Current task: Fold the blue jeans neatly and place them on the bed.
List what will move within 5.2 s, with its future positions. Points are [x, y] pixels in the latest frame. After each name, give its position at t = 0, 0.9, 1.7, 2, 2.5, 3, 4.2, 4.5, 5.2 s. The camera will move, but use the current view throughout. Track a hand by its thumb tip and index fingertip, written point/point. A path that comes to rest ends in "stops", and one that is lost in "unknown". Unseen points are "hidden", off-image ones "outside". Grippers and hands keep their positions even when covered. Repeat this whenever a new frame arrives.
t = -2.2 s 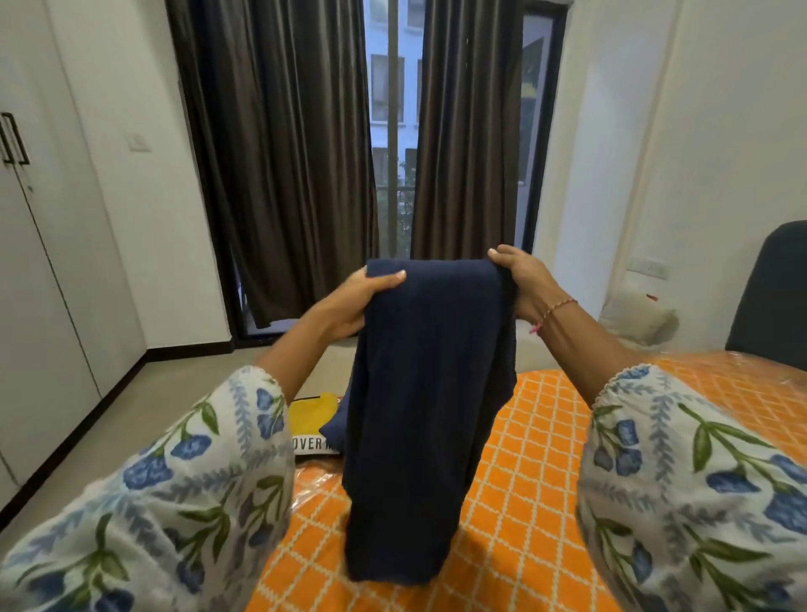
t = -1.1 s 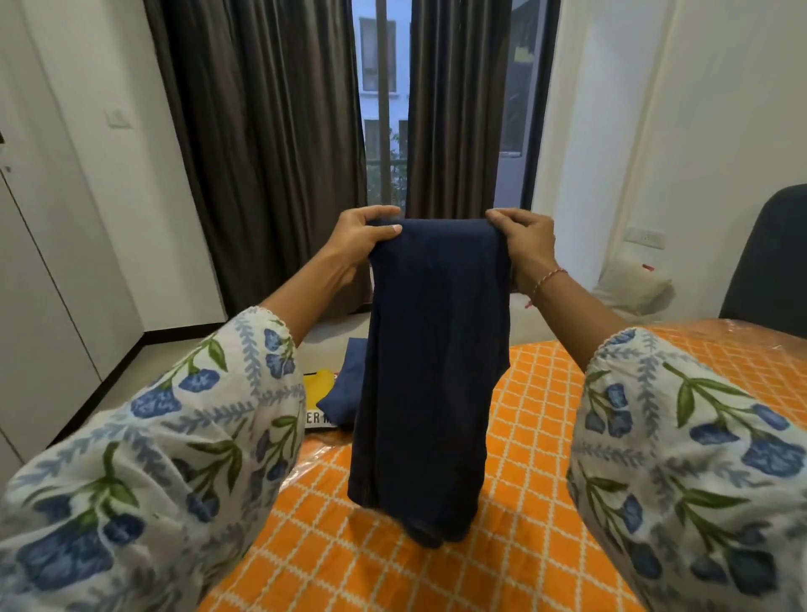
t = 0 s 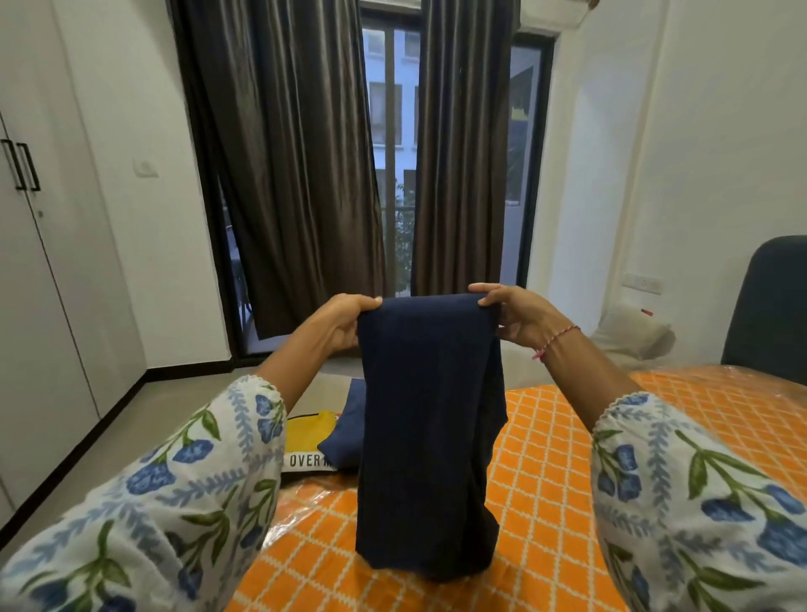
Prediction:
dark blue jeans: [429, 429] [415, 417] [422, 447] [420, 438] [411, 442] [431, 408] [505, 535] [504, 548] [508, 525]
left hand: [386, 303]/[391, 307] [372, 263]/[372, 248] [453, 307]/[431, 296] [419, 296]/[417, 274] [384, 300]/[389, 297] [399, 287]/[392, 290] [440, 571]/[454, 559] [458, 512]/[457, 504] [493, 490]/[508, 491]
right hand: [479, 306]/[466, 292] [460, 270]/[462, 260] [417, 275]/[421, 279] [416, 263]/[409, 265] [462, 326]/[463, 321] [485, 292]/[481, 287] [536, 611]/outside [531, 520]/[544, 515] [536, 473]/[532, 462]

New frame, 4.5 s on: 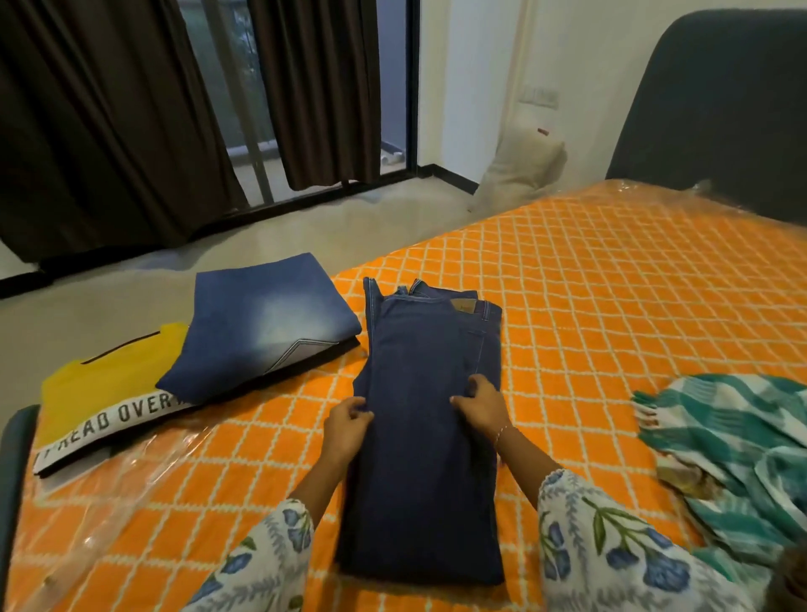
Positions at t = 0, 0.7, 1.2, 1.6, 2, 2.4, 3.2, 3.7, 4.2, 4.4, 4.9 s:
dark blue jeans: [425, 435] [427, 407] [427, 414] [414, 386] [413, 402] [418, 401] [437, 390] [439, 391] [441, 378] [440, 371] [428, 380]
left hand: [368, 414]/[366, 402] [406, 374]/[423, 371] [400, 354]/[392, 355] [368, 315]/[388, 328] [386, 331]/[385, 336] [386, 324]/[391, 333] [424, 317]/[422, 317] [410, 321]/[399, 321] [422, 318]/[402, 324] [422, 315]/[404, 323] [382, 298]/[365, 291]
right hand: [452, 400]/[465, 387] [452, 342]/[446, 330] [483, 338]/[476, 345] [412, 303]/[420, 306] [410, 321]/[415, 325] [408, 336]/[404, 329] [459, 307]/[458, 307] [480, 321]/[494, 330] [464, 308]/[466, 303] [462, 300]/[459, 297] [452, 301]/[469, 289]

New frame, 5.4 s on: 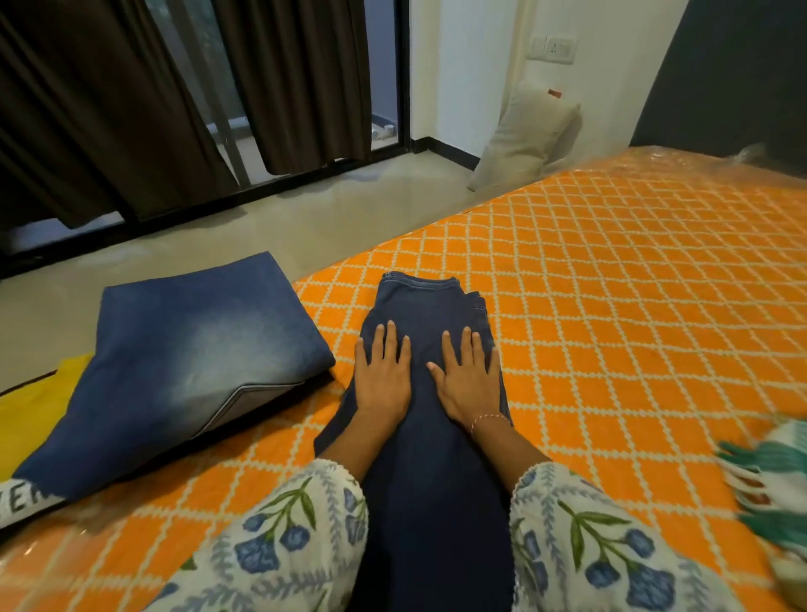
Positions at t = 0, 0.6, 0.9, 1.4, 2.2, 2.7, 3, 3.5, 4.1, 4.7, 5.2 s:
dark blue jeans: [426, 442] [426, 477] [423, 480] [427, 589] [422, 590] [422, 579] outside outside outside outside outside
left hand: [410, 361]/[403, 327] [418, 554]/[372, 475] outside outside outside outside outside outside outside outside outside
right hand: [427, 360]/[446, 328] [461, 535]/[486, 489] outside/[424, 605] outside outside outside outside outside outside outside outside

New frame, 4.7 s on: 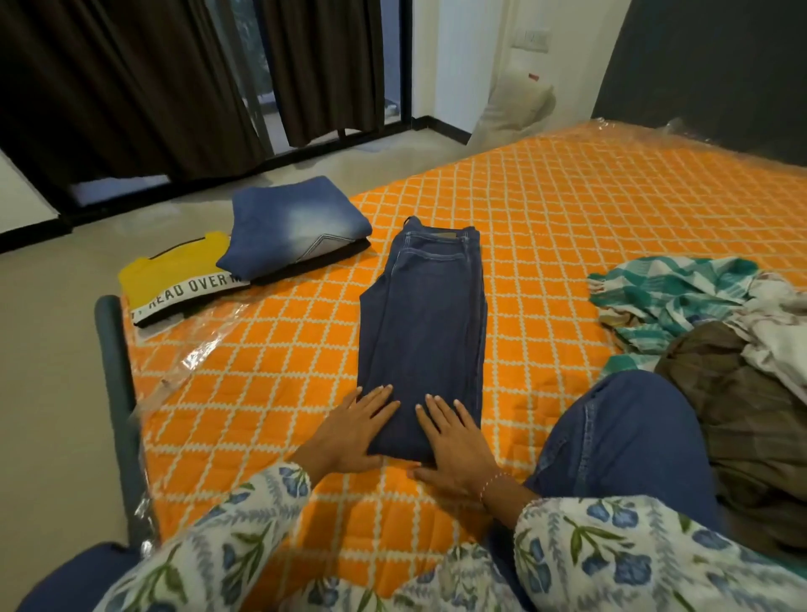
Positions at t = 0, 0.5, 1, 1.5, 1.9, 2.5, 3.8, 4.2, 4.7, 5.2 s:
dark blue jeans: [424, 338] [427, 354] [430, 329] [446, 327] [442, 329] [440, 315] [309, 230] stops
white printed shirt: [772, 331] [772, 331] [772, 331] [772, 331] [772, 331] [772, 331] [772, 331] [772, 331] [772, 331] outside
left hand: [384, 471]/[375, 424] [365, 434]/[373, 430] [404, 301]/[404, 291] [434, 243]/[422, 224] [413, 265]/[385, 252] [404, 276]/[398, 268] [317, 244]/[299, 209] [442, 238]/[425, 199] [746, 346]/[739, 282] [796, 336]/[758, 271]
right hand: [405, 472]/[432, 431] [457, 439]/[453, 440] [464, 315]/[452, 314] [469, 253]/[490, 233] [458, 274]/[478, 255] [460, 277]/[462, 273] [358, 221]/[370, 208] [509, 235]/[524, 216] [764, 326]/outside [783, 285]/[754, 290]

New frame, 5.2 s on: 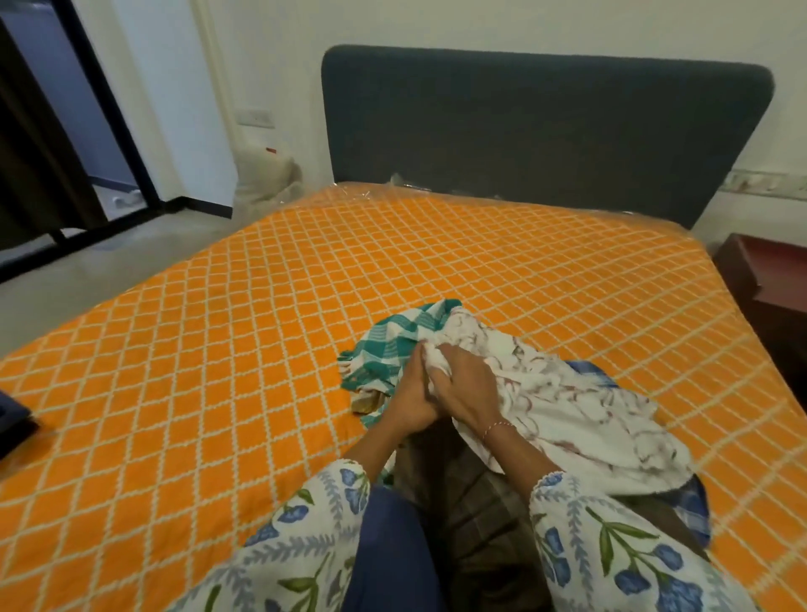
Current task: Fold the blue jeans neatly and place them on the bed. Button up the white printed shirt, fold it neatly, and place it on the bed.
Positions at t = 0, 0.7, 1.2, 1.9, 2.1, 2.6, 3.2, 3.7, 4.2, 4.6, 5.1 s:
white printed shirt: [555, 404] [141, 335] outside outside outside outside outside outside outside outside outside
left hand: [467, 397]/[432, 336] [101, 279]/[94, 244] outside outside outside outside outside outside outside outside outside
right hand: [434, 362]/[432, 357] [170, 294]/[156, 273] outside outside outside outside outside outside outside outside outside

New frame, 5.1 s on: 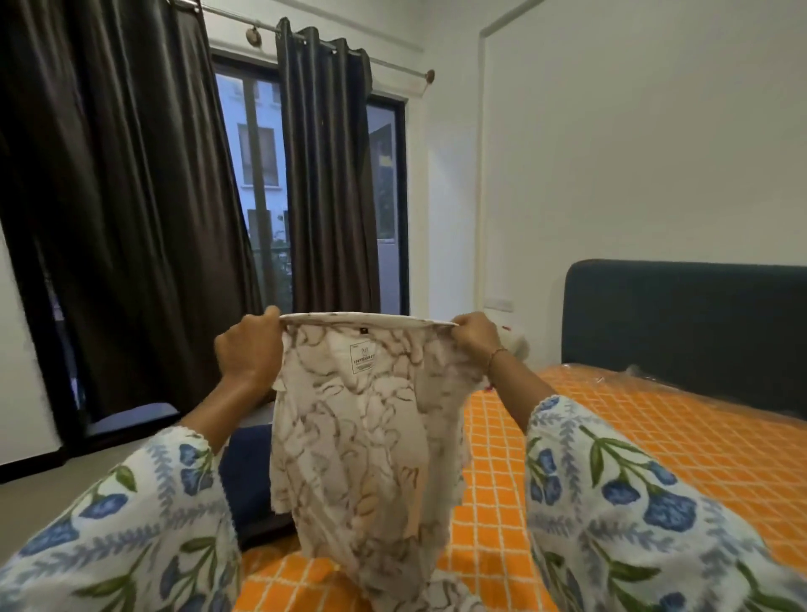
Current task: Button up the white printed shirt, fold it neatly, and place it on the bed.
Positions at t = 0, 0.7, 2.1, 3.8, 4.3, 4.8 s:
white printed shirt: [372, 448] [370, 459] [336, 387] [339, 481] [313, 508] outside
left hand: [266, 325]/[267, 333] [258, 324]/[253, 331] [286, 179]/[297, 183] [343, 375]/[352, 361] [301, 374]/[297, 364] [343, 520]/[309, 500]
right hand: [449, 333]/[445, 340] [446, 334]/[442, 339] [411, 169]/[411, 177] [389, 368]/[376, 388] unknown

